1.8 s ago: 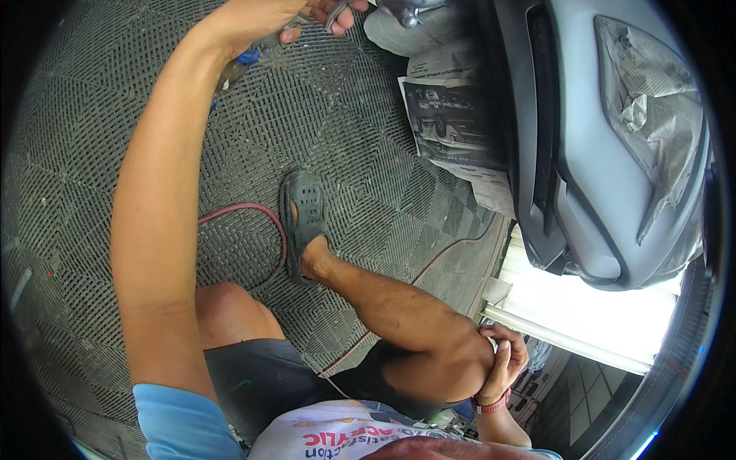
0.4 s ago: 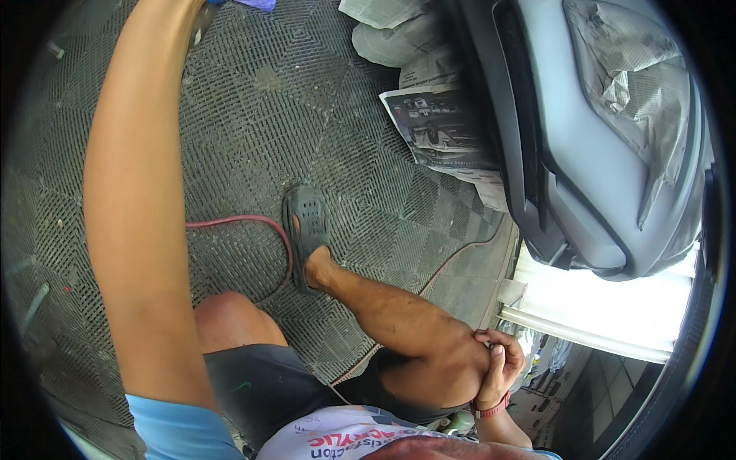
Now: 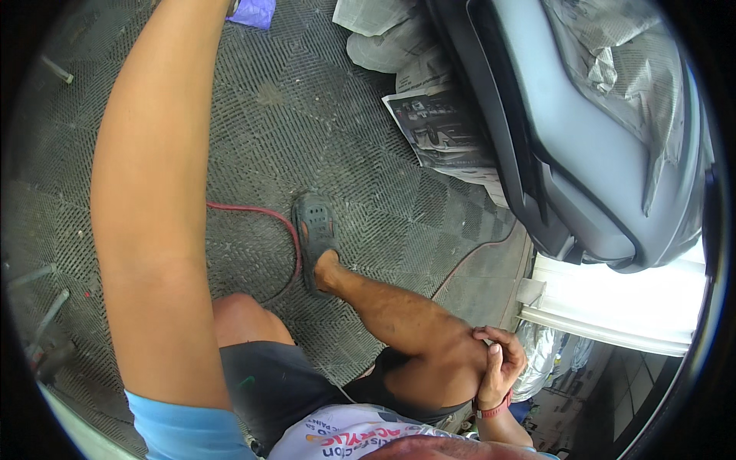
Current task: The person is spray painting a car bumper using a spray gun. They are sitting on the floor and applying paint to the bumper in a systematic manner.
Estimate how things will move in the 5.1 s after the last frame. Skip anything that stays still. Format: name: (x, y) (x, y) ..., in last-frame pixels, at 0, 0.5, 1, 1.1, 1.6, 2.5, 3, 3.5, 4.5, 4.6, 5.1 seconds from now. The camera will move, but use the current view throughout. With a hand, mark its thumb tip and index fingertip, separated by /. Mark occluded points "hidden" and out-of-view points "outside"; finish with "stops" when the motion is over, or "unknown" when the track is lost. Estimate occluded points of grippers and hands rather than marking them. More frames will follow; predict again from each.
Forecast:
silver paint spray gun: (225, 19) outside outside outside outside (492, 319) (438, 190) (446, 128) (488, 227) (500, 255) (521, 202)
red air hose: (270, 213) (269, 275) (286, 284) (285, 287) (281, 271) (256, 332) (297, 293) (278, 259) (309, 305) (248, 272) (228, 308)
left hand: outside outside outside outside outside (465, 371)/(464, 270) (265, 185)/(263, 177) (238, 163)/(210, 148) (199, 163)/(203, 153) (198, 164)/(202, 155) (205, 164)/(202, 160)
right hand: (493, 343)/(486, 331) (472, 352)/(472, 338) (453, 362)/(459, 348) (452, 363)/(457, 348) (450, 364)/(455, 349) (456, 304)/(459, 257) (448, 201)/(417, 145) (465, 143)/(421, 93) (515, 249)/(479, 188) (521, 279)/(493, 220) (561, 220)/(508, 167)

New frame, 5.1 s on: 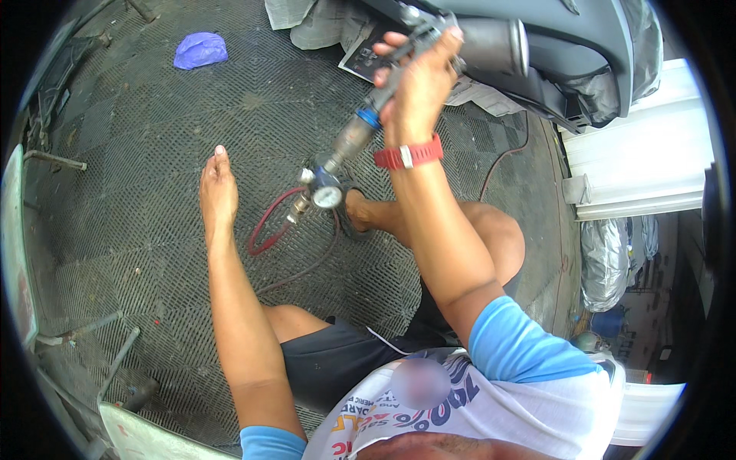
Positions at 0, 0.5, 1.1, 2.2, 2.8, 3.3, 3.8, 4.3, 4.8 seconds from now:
silver paint spray gun: (431, 44) (437, 54) (627, 179) (480, 143) (459, 128) (459, 125) (421, 85) (469, 110) (329, 28)
red air hose: (260, 222) (257, 219) (352, 220) (234, 204) (238, 205) (237, 205) (247, 219) (261, 223) (257, 260)
left hand: (220, 147)/(219, 156) (226, 140)/(224, 149) (334, 187)/(331, 202) (335, 223)/(318, 206) (343, 223)/(327, 220) (342, 220)/(342, 212) (349, 224)/(343, 216) (359, 224)/(354, 217) (334, 239)/(311, 217)
right hand: (463, 33)/(411, 32) (468, 50)/(418, 42) (658, 192)/(624, 143) (476, 139)/(463, 129) (460, 127)/(441, 118) (461, 125)/(442, 120) (410, 87)/(402, 82) (452, 109)/(462, 102) (313, 41)/(326, 21)

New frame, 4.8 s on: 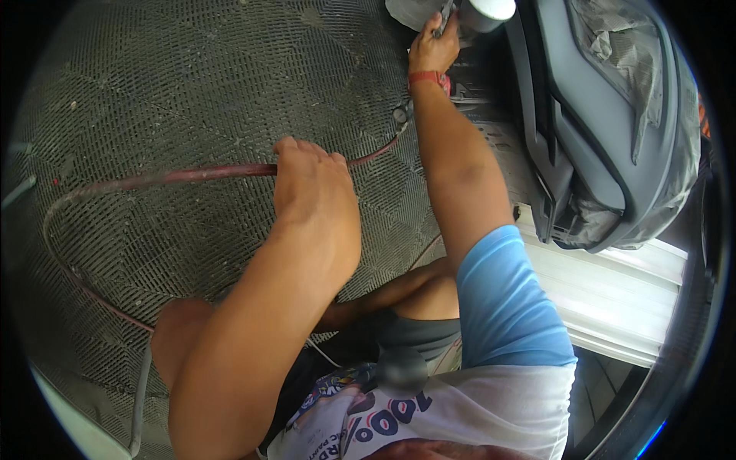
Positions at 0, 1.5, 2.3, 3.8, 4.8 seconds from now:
silver paint spray gun: (454, 16) (517, 122) (530, 35) outside outside
red air hose: (219, 171) (221, 118) outside hidden outside
left hand: (329, 202)/(315, 162) (221, 39)/(189, 53) (382, 28)/(366, 4) outside outside
right hand: (434, 13)/(455, 9) (528, 133)/(497, 111) (549, 37)/(538, 32) (455, 235)/(450, 227) (459, 398)/(460, 386)

